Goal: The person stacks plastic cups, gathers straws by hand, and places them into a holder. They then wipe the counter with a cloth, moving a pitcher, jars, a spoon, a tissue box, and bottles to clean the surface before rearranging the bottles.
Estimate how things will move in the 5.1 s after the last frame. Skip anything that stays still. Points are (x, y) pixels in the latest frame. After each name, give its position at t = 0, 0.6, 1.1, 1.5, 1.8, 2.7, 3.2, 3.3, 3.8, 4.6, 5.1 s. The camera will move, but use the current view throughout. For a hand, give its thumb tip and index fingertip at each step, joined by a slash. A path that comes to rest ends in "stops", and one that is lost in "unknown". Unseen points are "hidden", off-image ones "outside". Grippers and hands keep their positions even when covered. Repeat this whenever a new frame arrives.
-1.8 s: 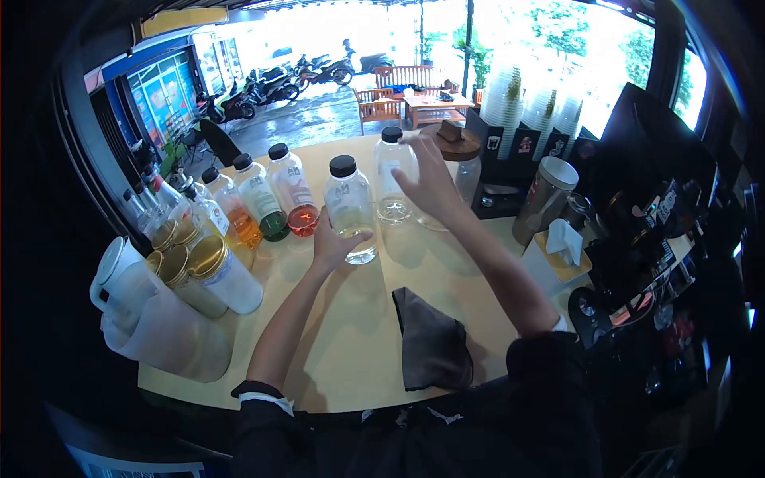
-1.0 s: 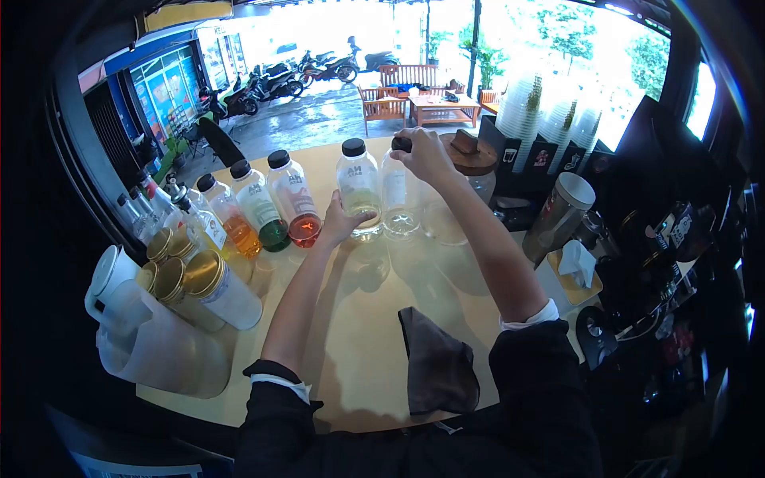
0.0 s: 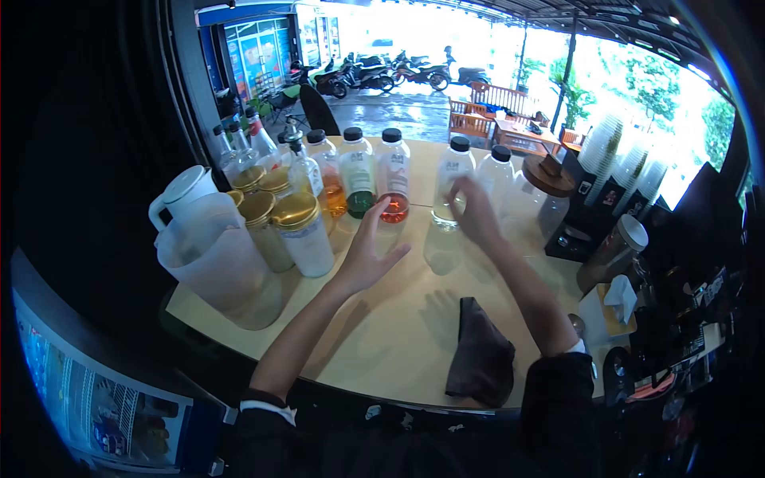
black-capped bottle of red syrup: (392, 176) (392, 176) (392, 176) (392, 176) (391, 177) (515, 258) (573, 257) stops
black-capped bottle of green syrup: (357, 173) (357, 173) (357, 173) (357, 173) (357, 173) (360, 178) (468, 192) (500, 217) (539, 254) stops
dark grey cloth: (480, 357) (473, 361) (377, 288) (375, 280) (375, 280) (375, 280) (375, 280) (375, 280) (375, 280) (374, 280) (387, 276)
left hand: (408, 245)/(385, 198) (347, 276)/(332, 238) (334, 277)/(326, 254) (333, 273)/(325, 251) (330, 274)/(322, 252) (366, 133)/(349, 117) (486, 151)/(477, 115) (522, 178)/(517, 140) (574, 229)/(563, 179) (353, 290)/(342, 286) (394, 234)/(408, 227)
right hand: (445, 194)/(453, 193) (443, 320)/(448, 295) (348, 252)/(348, 235) (374, 145)/(390, 115) (374, 137)/(401, 122) (528, 219)/(537, 213) (587, 219)/(596, 214) (586, 222)/(599, 211) (593, 251)/(611, 223) (374, 280)/(377, 273) (418, 255)/(412, 243)

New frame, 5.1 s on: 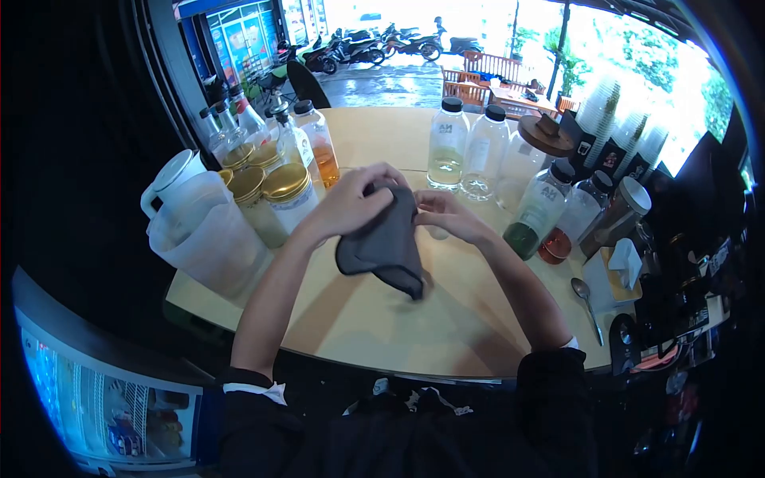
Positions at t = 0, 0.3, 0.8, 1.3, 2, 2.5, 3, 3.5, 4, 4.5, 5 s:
dark grey cloth: (382, 241) (426, 247) (406, 200) (402, 201) (461, 254) (380, 219) (452, 262) (493, 323) (576, 355) (537, 309) (530, 307)
left hand: (386, 195)/(400, 188) (378, 184)/(375, 163) (363, 244)/(359, 226) (360, 246)/(355, 228) (350, 224)/(349, 211) (317, 266)/(317, 242) (297, 292)/(288, 269) (369, 302)/(362, 280) (442, 299)/(444, 274) (520, 240)/(505, 201) (537, 237)/(515, 193)
right hand: (413, 218)/(406, 206) (435, 211)/(438, 187) (386, 177)/(404, 161) (378, 183)/(384, 165) (439, 229)/(451, 208) (350, 204)/(357, 183) (428, 237)/(445, 216) (473, 308)/(481, 277) (581, 348)/(586, 334) (554, 284)/(555, 272) (536, 277)/(551, 257)

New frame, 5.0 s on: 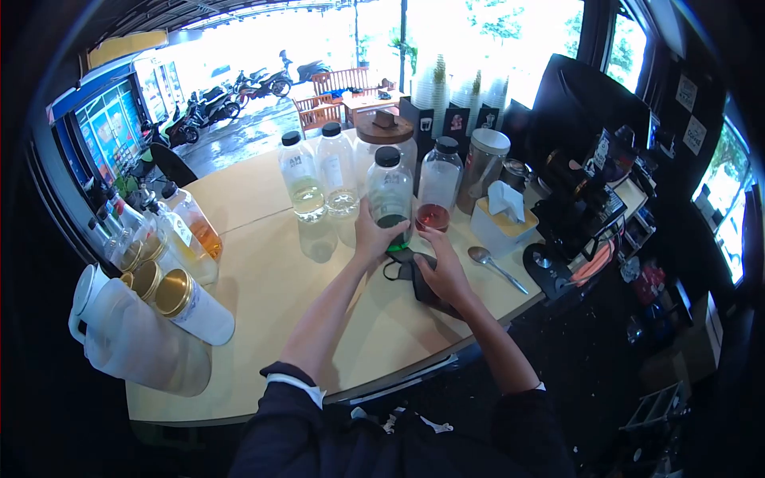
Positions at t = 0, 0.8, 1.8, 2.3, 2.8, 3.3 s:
black-capped bottle of red syrup: (439, 185) (439, 185) (439, 185) (382, 188) (246, 220) (235, 200)
black-capped bottle of green syrup: (390, 200) (263, 194) (266, 187) stops
left hand: (407, 220)/(372, 192) (281, 203)/(248, 191) (320, 215)/(289, 186) (333, 251)/(307, 209) (272, 243)/(235, 225) (257, 216)/(220, 211)
right hand: (419, 254)/(424, 231) (317, 259)/(314, 235) (427, 187)/(465, 170) (369, 208)/(396, 162) (253, 251)/(271, 208) (278, 251)/(287, 218)

